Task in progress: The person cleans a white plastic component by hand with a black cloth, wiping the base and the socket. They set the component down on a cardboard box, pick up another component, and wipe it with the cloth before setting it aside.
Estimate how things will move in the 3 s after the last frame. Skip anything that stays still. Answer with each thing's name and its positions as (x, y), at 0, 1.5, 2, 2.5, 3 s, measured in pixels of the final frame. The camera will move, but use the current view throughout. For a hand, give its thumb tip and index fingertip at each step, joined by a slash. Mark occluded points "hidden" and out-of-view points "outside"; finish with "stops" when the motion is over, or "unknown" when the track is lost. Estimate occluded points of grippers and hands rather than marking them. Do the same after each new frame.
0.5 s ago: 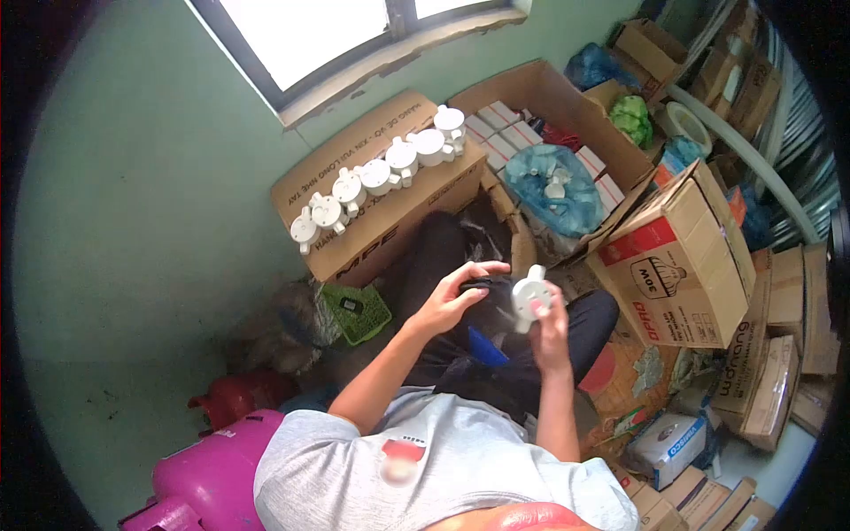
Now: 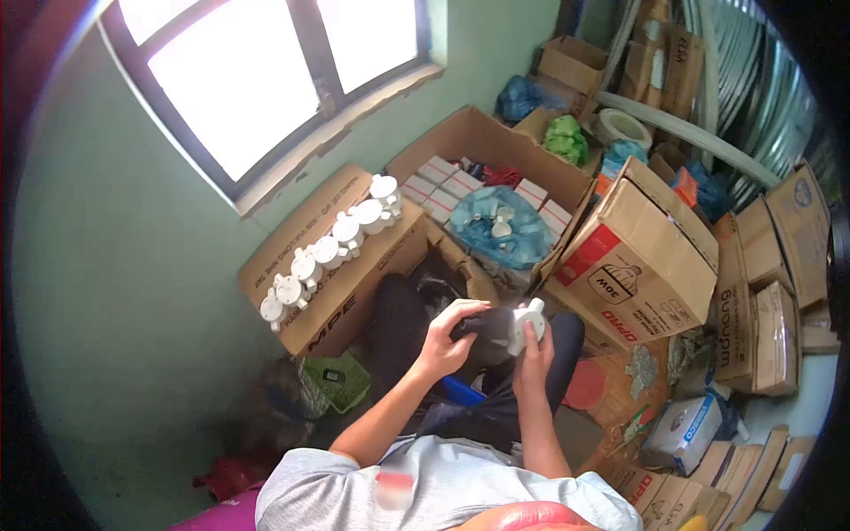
white round plastic junction box: (527, 325) (490, 352) (466, 352) (455, 360) (478, 345)
black cloth: (483, 328) (473, 338) (410, 312) (423, 345) (398, 332)
left hand: (471, 339)/(486, 308) (469, 342)/(482, 315) (418, 321)/(422, 295) (432, 349)/(437, 324) (398, 343)/(409, 311)
right hand: (524, 322)/(525, 311) (475, 360)/(480, 338) (460, 359)/(467, 333) (461, 333)/(448, 332) (492, 325)/(466, 332)

